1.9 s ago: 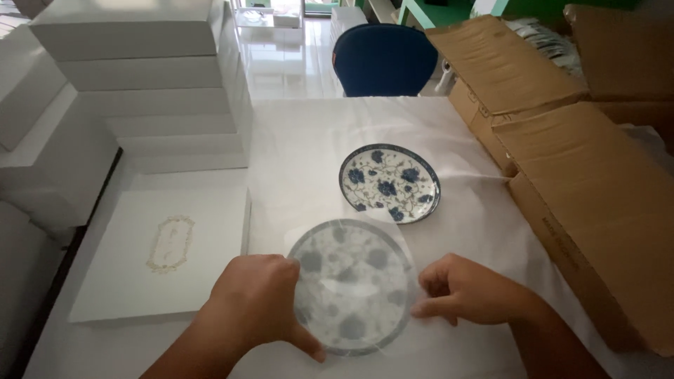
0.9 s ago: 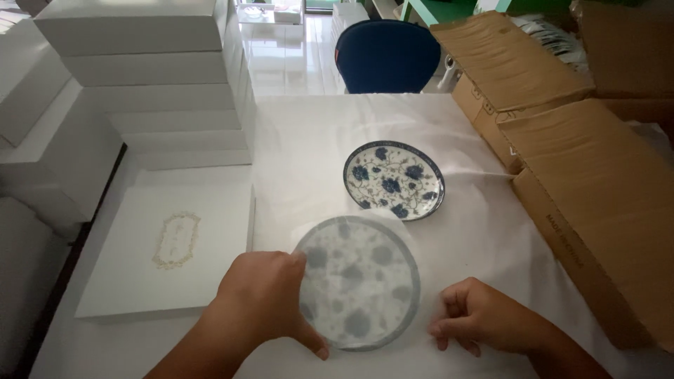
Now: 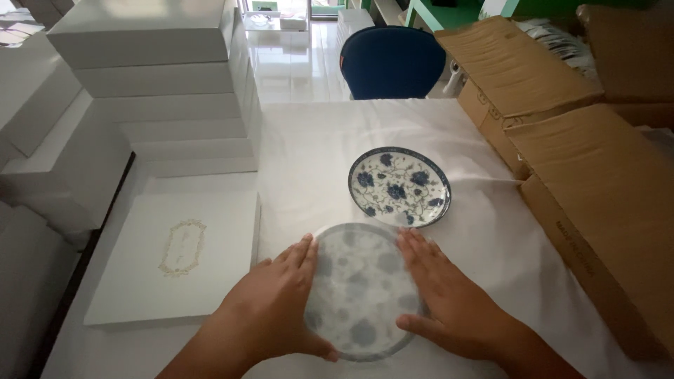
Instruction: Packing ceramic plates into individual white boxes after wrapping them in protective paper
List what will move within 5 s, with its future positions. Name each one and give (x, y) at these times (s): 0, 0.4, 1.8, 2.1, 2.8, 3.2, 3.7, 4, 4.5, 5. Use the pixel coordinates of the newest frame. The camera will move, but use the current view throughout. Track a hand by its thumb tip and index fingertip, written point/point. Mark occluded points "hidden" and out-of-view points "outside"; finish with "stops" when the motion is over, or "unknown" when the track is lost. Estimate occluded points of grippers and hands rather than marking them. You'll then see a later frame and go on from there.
blue floral ceramic plate: (399, 187) (399, 187) (408, 190) (384, 244) (375, 272) (364, 285) (358, 292) (354, 299) (364, 288) (404, 250)
blue floral ceramic plate: (361, 291) (362, 290) (350, 342) (350, 342) (350, 342) hidden hidden hidden hidden hidden
translucent protective paper sheet: (361, 288) (361, 289) (349, 346) (349, 346) (349, 346) (341, 353) (331, 361) (326, 366) (338, 353) (377, 291)
left hand: (337, 369)/(316, 240) (336, 364)/(316, 237) (316, 276)/(321, 225) (304, 254)/(267, 270) (299, 273)/(261, 285) (288, 277)/(275, 294) (303, 275)/(264, 287) (302, 273)/(266, 294) (314, 264)/(292, 283) (348, 258)/(345, 249)
right hand: (391, 322)/(395, 239) (395, 317)/(397, 239) (469, 221)/(455, 202) (450, 258)/(432, 245) (442, 282)/(431, 251) (428, 288)/(416, 262) (421, 289)/(414, 262) (418, 277)/(425, 243) (409, 273)/(399, 252) (441, 247)/(441, 237)

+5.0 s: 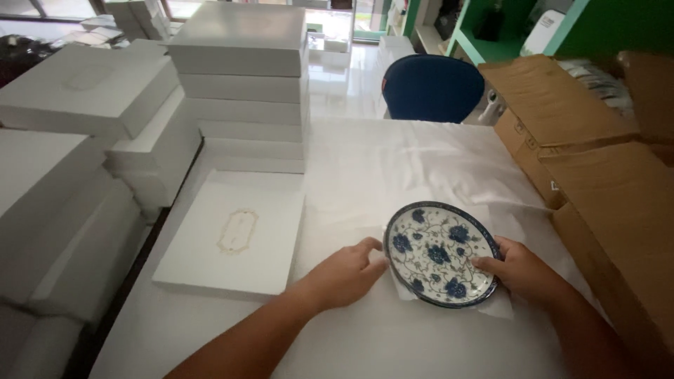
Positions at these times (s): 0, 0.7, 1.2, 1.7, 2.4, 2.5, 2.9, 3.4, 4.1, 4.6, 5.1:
blue floral ceramic plate: (440, 254) (469, 279) stops
white box with gold emblem: (237, 232) (234, 230) (285, 271) (304, 263) (308, 271) (307, 265) (319, 278) (298, 281) (310, 270) (318, 272) (321, 277)
left hand: (387, 256)/(382, 251) (271, 314)/(239, 256) (191, 343)/(216, 267) (272, 271)/(254, 231) (290, 295)/(267, 233) (289, 293)/(265, 236) (276, 287)/(253, 242) (262, 300)/(258, 264) (277, 300)/(266, 250) (277, 295)/(268, 259) (267, 328)/(267, 267)
right hand: (471, 261)/(470, 254) (281, 195)/(308, 176) (344, 285)/(351, 229) (382, 276)/(389, 251) (355, 299)/(349, 256) (359, 291)/(348, 253) (351, 263)/(329, 250) (328, 305)/(306, 240) (385, 211)/(401, 174) (368, 280)/(399, 207) (425, 251)/(422, 227)

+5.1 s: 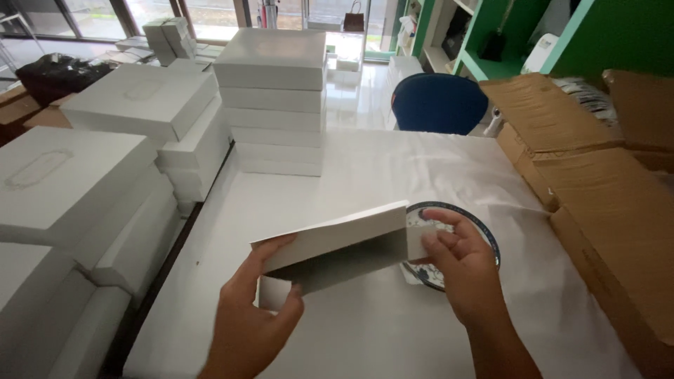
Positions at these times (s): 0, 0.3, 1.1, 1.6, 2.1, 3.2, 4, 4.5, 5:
blue floral ceramic plate: (455, 242) (455, 242) (443, 240) (446, 234) (466, 230) hidden hidden hidden hidden
translucent protective paper sheet: (412, 278) (412, 278) (461, 218) (486, 186) (492, 187) hidden hidden hidden hidden
white box with gold emblem: (337, 253) (333, 259) (319, 214) (337, 214) (366, 223) (391, 251) (396, 241) (393, 273) (387, 218)
left hand: (292, 292)/(293, 241) (270, 325)/(312, 262) (345, 298)/(329, 234) (397, 289)/(396, 240) (451, 330)/(432, 276) (351, 234)/(321, 214) (344, 242)/(346, 223) (333, 250)/(354, 254) (306, 219)/(313, 194)
right hand: (426, 236)/(423, 216) (425, 228)/(429, 216) (484, 252)/(476, 244) (486, 251)/(485, 229) (477, 250)/(483, 232) (447, 264)/(444, 233) (484, 238)/(461, 243) (402, 198)/(405, 211) (401, 235)/(433, 219)

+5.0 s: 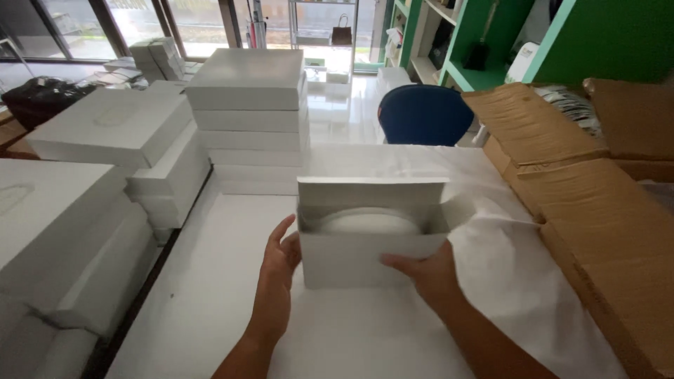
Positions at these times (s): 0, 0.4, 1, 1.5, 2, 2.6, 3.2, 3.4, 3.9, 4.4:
blue floral ceramic plate: (369, 223) (372, 222) (370, 242) (370, 271) (376, 262) (376, 261) (372, 268) hidden hidden hidden
white box with gold emblem: (371, 240) (374, 238) (372, 241) (373, 255) (377, 252) (374, 252) (371, 257) (366, 253) (363, 250) (359, 247)
left hand: (284, 247)/(293, 218) (322, 219)/(318, 194) (318, 244)/(322, 235) (323, 270)/(296, 219) (315, 240)/(327, 233) (319, 236)/(326, 232) (336, 275)/(321, 236) (331, 268)/(318, 228) (301, 239)/(305, 227) (339, 260)/(327, 227)
right hand: (386, 257)/(420, 238) (385, 254)/(447, 220) (438, 253)/(427, 232) (441, 258)/(447, 229) (444, 251)/(433, 242) (441, 242)/(427, 236) (417, 275)/(427, 241) (410, 263)/(421, 239) (413, 254)/(417, 230) (395, 252)/(406, 231)

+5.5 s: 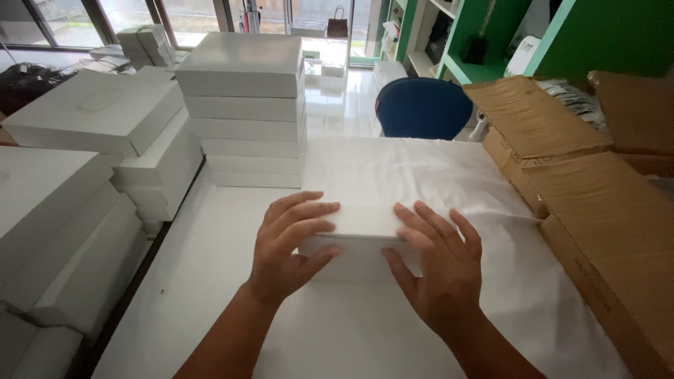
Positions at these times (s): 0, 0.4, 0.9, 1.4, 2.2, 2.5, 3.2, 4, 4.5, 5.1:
white box with gold emblem: (358, 241) (358, 242) (374, 239) (384, 247) (355, 315) (353, 316) (267, 28) (233, 30) (227, 32) (227, 32)
white box with gold emblem: (34, 197) (34, 197) (34, 197) (34, 197) (34, 197) (34, 197) (34, 197) (34, 197) (34, 197) outside
left hand: (343, 251)/(331, 224) (342, 234)/(340, 240) (351, 228)/(352, 230) (348, 249)/(325, 254) (296, 333)/(266, 296) (299, 345)/(275, 313) (237, 222)/(248, 225) (246, 242)/(257, 245) (249, 240)/(255, 241) (248, 244)/(252, 251)
right hand: (387, 245)/(398, 237) (386, 244)/(382, 241) (392, 234)/(395, 244) (462, 253)/(485, 238) (416, 368)/(412, 312) (416, 378)/(418, 301) (325, 46)/(339, 53) (277, 21)/(292, 41) (139, 114)/(133, 67) (47, 225)/outside

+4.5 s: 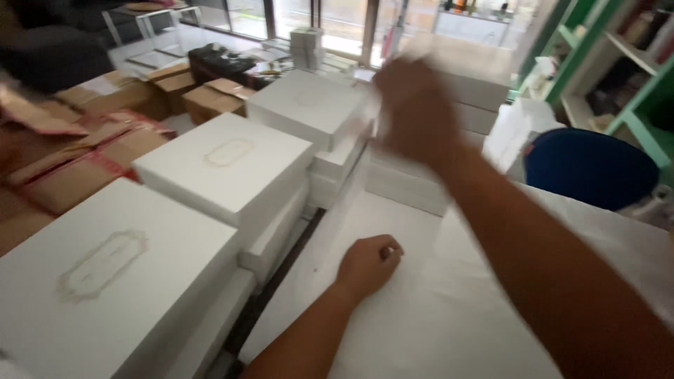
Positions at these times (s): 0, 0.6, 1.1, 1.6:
white box with gold emblem: (226, 164) (236, 156) (324, 133) (397, 249)
left hand: (397, 253)/(399, 256) (394, 256)/(393, 263) (356, 221)/(368, 231) (385, 268)/(381, 243)
right hand: (365, 124)/(380, 87) (281, 194)/(256, 159) (401, 196)/(403, 139) (447, 313)/(436, 303)

